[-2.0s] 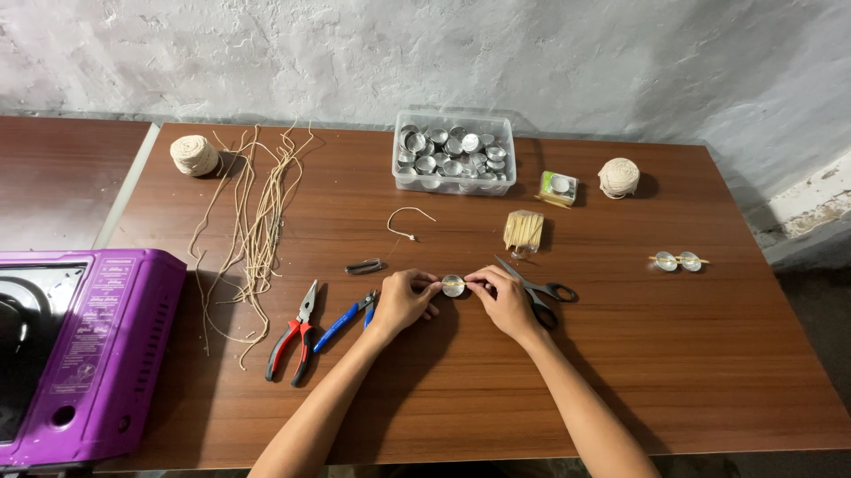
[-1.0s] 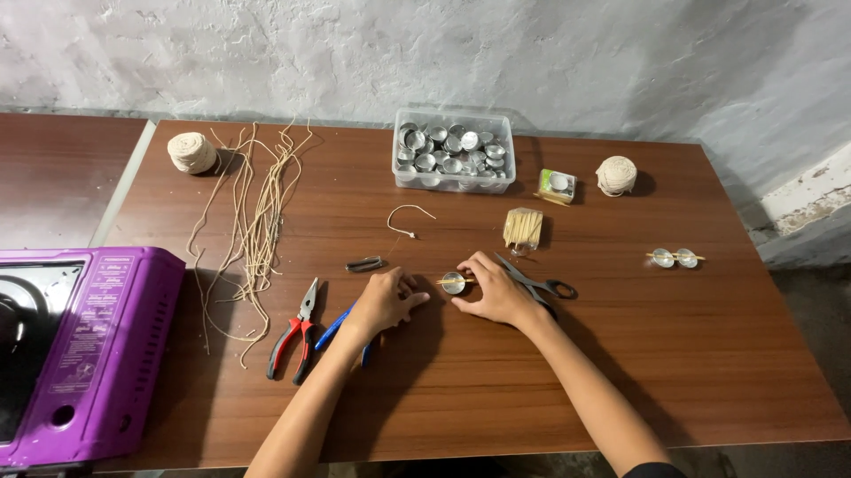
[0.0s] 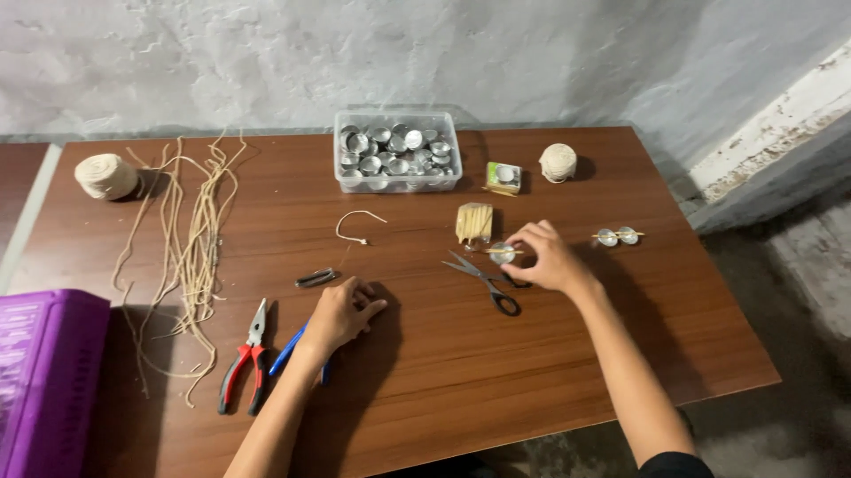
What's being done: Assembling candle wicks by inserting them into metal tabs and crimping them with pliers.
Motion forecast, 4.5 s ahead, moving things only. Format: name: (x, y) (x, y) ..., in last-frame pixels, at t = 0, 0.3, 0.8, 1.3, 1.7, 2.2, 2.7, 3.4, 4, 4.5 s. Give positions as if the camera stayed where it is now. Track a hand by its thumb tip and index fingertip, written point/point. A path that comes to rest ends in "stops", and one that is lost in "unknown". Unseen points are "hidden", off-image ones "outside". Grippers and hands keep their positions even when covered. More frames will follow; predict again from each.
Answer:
tealight cup with wick and toothpick holder: (501, 252) (564, 246) (578, 242) (584, 240) (582, 238) (580, 245) stops
empty metal tealight cup: hidden hidden hidden hidden hidden hidden hidden (423, 162) (417, 153) (408, 294)
blue-handled wire cutters: (295, 345) (295, 345) (295, 345) (295, 345) (295, 345) (295, 345) (321, 331) (311, 322) (309, 330) (309, 330)
left hand: (383, 307)/(370, 299) (390, 303)/(379, 295) (386, 302)/(375, 296) (390, 303)/(376, 301) (387, 305)/(378, 297) (387, 328)/(384, 318) (352, 351)/(344, 339) (344, 329)/(342, 333) (345, 327)/(339, 332) (394, 324)/(389, 278)
right hand: (508, 269)/(510, 247) (566, 265)/(571, 240) (582, 260)/(585, 239) (587, 255)/(584, 234) (585, 257)/(583, 229) (514, 286)/(509, 251) (484, 282)/(482, 267) (412, 164)/(424, 157) (423, 152)/(426, 153) (417, 290)/(409, 279)

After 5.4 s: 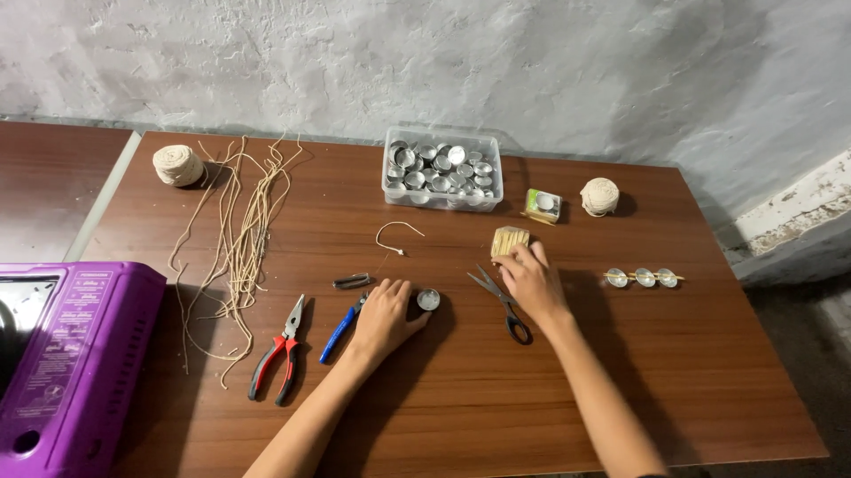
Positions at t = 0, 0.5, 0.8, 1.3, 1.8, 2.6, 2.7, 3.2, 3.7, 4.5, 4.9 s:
pair of wooden toothpicks: hidden hidden hidden hidden (496, 280) (442, 316) (444, 323) (441, 323) stops
left hand: (425, 319)/(412, 295) (423, 320)/(413, 291) (423, 320)/(412, 290) (423, 320)/(413, 290) (427, 319)/(419, 289) (450, 317)/(449, 307) (451, 321)/(449, 308) (447, 322)/(447, 309) (437, 313)/(431, 302) (441, 312)/(431, 304) (426, 304)/(420, 281)
right hand: (503, 268)/(497, 261) (488, 259)/(492, 264) (488, 267)/(491, 271) (493, 271)/(496, 274) (494, 304)/(493, 304) (446, 332)/(450, 322) (477, 299)/(472, 296) (490, 269)/(492, 251) (487, 257)/(500, 240) (440, 319)/(437, 315) (448, 323)/(444, 321)

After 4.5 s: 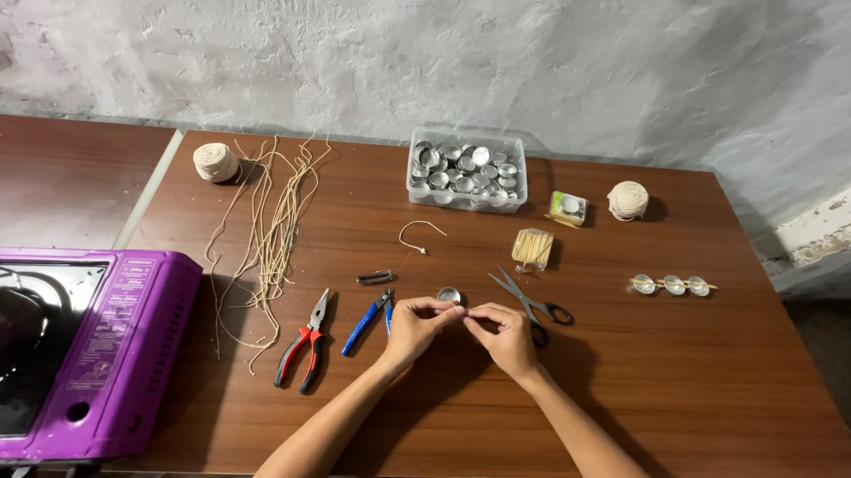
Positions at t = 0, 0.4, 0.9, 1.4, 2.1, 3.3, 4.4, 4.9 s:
pair of wooden toothpicks: (464, 312) (462, 320) (466, 333) (461, 329) stops
small dark bundle of wire: (376, 278) (376, 278) (376, 278) (377, 273) (383, 256) (400, 267) (380, 261) (419, 282)
blue-handled wire cutters: (375, 316) (375, 316) (375, 316) (375, 316) (371, 324) (387, 331) (435, 338) (470, 318)
left hand: (464, 312)/(454, 303) (450, 303)/(445, 280) (362, 263)/(360, 252) (377, 280)/(370, 268) (399, 265)/(387, 249) (405, 266)/(401, 263) (380, 256)/(377, 256) (422, 286)/(416, 282)
right hand: (463, 319)/(460, 315) (471, 323)/(467, 320) (473, 333)/(472, 330) (468, 325)/(468, 313) (388, 332)/(388, 314) (433, 262)/(432, 259) (425, 334)/(426, 333) (457, 308)/(459, 326)

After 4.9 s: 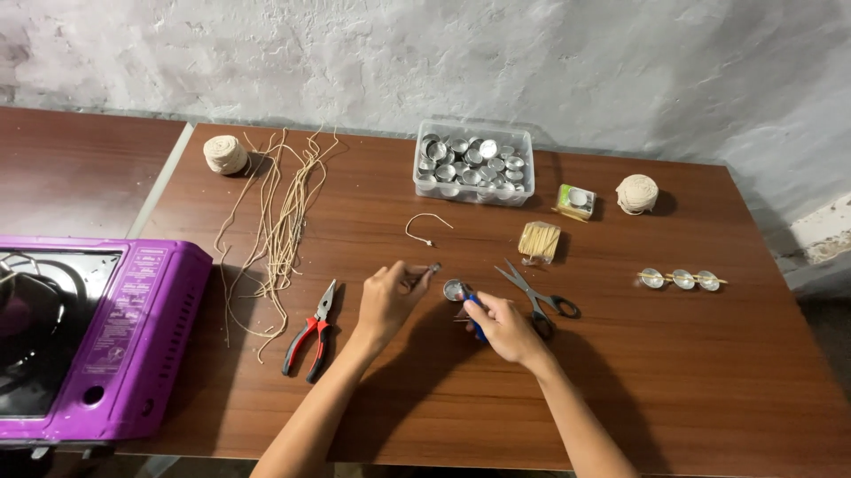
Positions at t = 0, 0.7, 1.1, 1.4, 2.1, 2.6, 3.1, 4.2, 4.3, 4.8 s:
pair of wooden toothpicks: (463, 319) (463, 319) (463, 319) (463, 319) (463, 319) (463, 319) (463, 319) (478, 314) (480, 312) (468, 314)
small dark bundle of wire: (424, 274) (428, 280) (428, 279) (427, 279) (396, 270) (398, 278) stops
blue-handled wire cutters: (475, 309) (473, 303) (475, 305) (477, 306) (503, 350) (504, 330) (380, 319) (371, 323) stops
left hand: (427, 278)/(421, 274) (434, 280)/(427, 279) (435, 280)/(429, 278) (438, 281)/(433, 279) (404, 271)/(392, 271) (419, 285)/(407, 273) (366, 331)/(362, 335) (471, 316)/(468, 300) (478, 304)/(477, 295) (467, 299)/(467, 296)
right hand: (462, 299)/(464, 317) (463, 300)/(472, 323) (467, 299)/(474, 325) (468, 301)/(477, 328) (488, 329)/(485, 344) (514, 328)/(502, 325) (493, 313)/(489, 304) (486, 312)/(484, 317) (480, 312)/(476, 318) (476, 314)/(472, 322)

